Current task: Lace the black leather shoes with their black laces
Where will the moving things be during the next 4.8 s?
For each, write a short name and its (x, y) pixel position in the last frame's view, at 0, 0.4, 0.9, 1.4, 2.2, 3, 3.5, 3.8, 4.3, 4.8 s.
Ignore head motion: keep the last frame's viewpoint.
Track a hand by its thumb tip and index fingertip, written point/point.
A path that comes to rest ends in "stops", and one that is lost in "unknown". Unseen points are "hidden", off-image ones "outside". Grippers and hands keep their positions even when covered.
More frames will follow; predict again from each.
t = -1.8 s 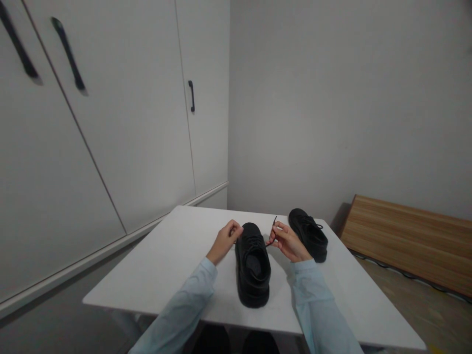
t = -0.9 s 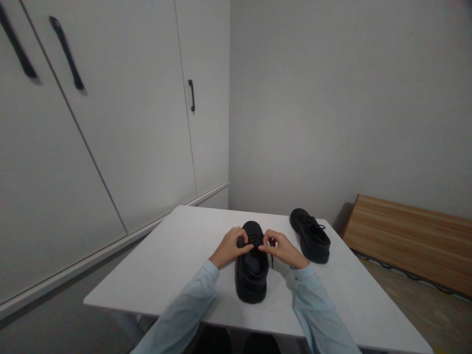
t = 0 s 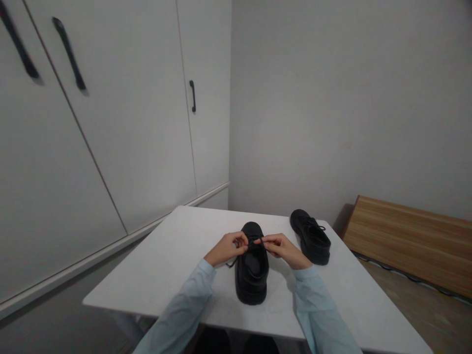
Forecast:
left hand: (249, 248)/(248, 248) (244, 244)/(247, 241) (243, 240)/(248, 239) (253, 236)/(255, 234) (254, 242)/(253, 243) (255, 239)/(255, 240) (252, 237)/(251, 240) (247, 240)/(247, 242) stops
right hand: (262, 245)/(255, 244) (259, 240)/(253, 237) (259, 239)/(253, 238) (257, 239)/(257, 245) (256, 241)/(250, 240) (257, 241)/(257, 242) (262, 240)/(262, 241) (265, 242)/(265, 243) stops

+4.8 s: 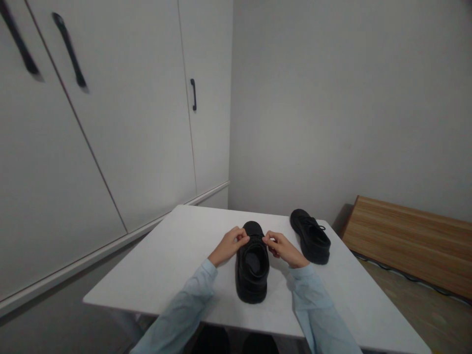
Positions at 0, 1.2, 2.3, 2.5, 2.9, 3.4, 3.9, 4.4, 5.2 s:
black leather shoe: (252, 263) (251, 263) (248, 261) (249, 260) (251, 260) (277, 229) (281, 231) stops
black shoelace: (256, 238) (253, 241) (278, 220) stops
left hand: (250, 238)/(246, 244) (242, 231)/(242, 238) (236, 238)/(237, 240) stops
right hand: (262, 238)/(267, 245) (263, 241)/(268, 249) (247, 284)/(246, 278) (250, 283)/(249, 271) (255, 274)/(255, 262) (281, 237)/(283, 233) (286, 240)/(286, 237) (287, 240)/(289, 234) (283, 238)/(282, 228)

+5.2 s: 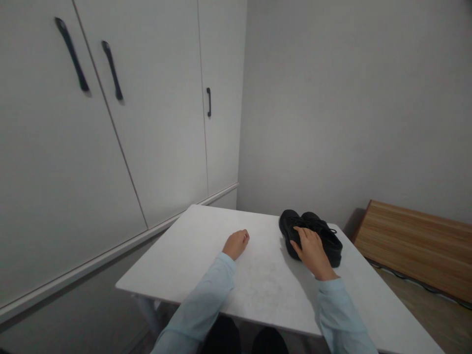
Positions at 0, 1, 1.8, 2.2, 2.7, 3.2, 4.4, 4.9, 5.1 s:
black leather shoe: (293, 234) (294, 232) (294, 232) (293, 232) (293, 234) (290, 235) (260, 254) stops
black shoelace: (296, 222) (296, 222) (296, 222) (296, 222) (296, 222) (296, 222) (296, 222) (296, 222) (265, 237)
left hand: (246, 238)/(249, 241) (253, 244)/(254, 246) (253, 244)/(255, 247) (252, 244)/(254, 246) (252, 244)/(254, 247) (252, 242)/(254, 245) (260, 239)/(263, 230) (261, 242)/(264, 232) (261, 243)/(264, 233)
right hand: (294, 239)/(293, 229) (255, 263)/(247, 257) (284, 239)/(280, 237) (293, 236)/(294, 229) (296, 238)/(297, 236) (290, 236)/(291, 236) (257, 270)/(255, 266) (272, 244)/(269, 235) (269, 245)/(265, 240)

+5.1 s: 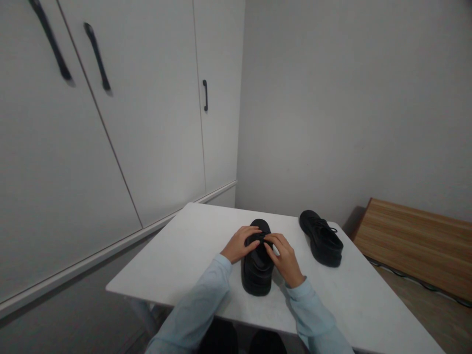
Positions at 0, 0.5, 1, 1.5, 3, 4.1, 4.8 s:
left hand: (259, 243)/(263, 233) (260, 244)/(262, 233) (258, 244)/(262, 233) (258, 244)/(261, 233) (248, 227)/(248, 227) (260, 242)/(260, 238) (261, 241)/(260, 238)
right hand: (267, 245)/(263, 239) (270, 238)/(268, 239) (284, 232)/(280, 236) (300, 230)/(297, 236) (265, 240)/(262, 239) stops

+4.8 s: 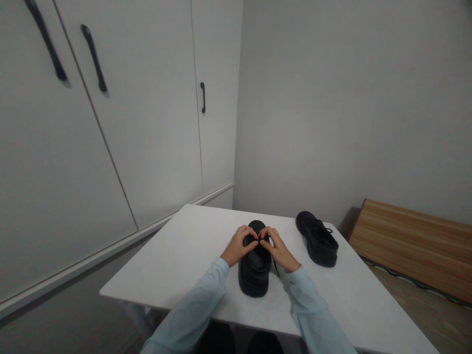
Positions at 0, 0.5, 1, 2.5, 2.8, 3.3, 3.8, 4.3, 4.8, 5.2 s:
left hand: (258, 242)/(257, 240) (258, 242)/(256, 240) (255, 241)/(255, 239) (238, 224)/(239, 224) (238, 231)/(228, 220) (258, 240)/(260, 230) (258, 241)/(262, 235) (257, 240)/(262, 235) (253, 233)/(260, 233) (252, 231)/(260, 234)
right hand: (262, 240)/(261, 239) (263, 239)/(264, 237) (264, 238)/(265, 237) (285, 227)/(281, 239) (270, 229)/(271, 232) (264, 237)/(266, 239) (265, 232)/(266, 237) (263, 237)/(264, 231) (269, 233)/(268, 231) (277, 231)/(272, 230)

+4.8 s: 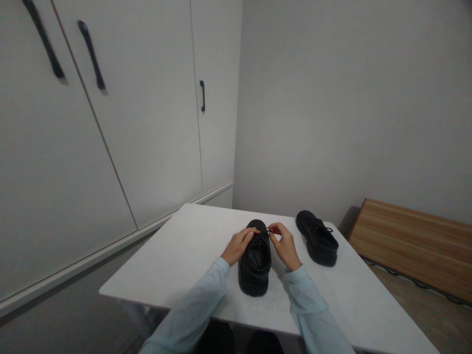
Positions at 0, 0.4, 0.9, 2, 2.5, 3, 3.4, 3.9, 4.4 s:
black shoelace: (263, 235) (260, 238) (261, 238) (268, 233) (265, 229) (259, 235) (257, 237) (256, 237) (253, 235)
left hand: (253, 232)/(261, 232) (252, 230)/(260, 233) (253, 231)/(260, 233) (252, 231)/(260, 233) (252, 230)/(260, 233) (254, 237)/(252, 235) (256, 238)/(254, 237) (256, 237)/(254, 238) (249, 228)/(249, 231)
right hand: (269, 232)/(268, 230) (278, 230)/(273, 229) (264, 236)/(267, 241) (281, 224)/(281, 226) (278, 224)/(279, 227) (262, 241)/(263, 225) (259, 250)/(259, 229) stops

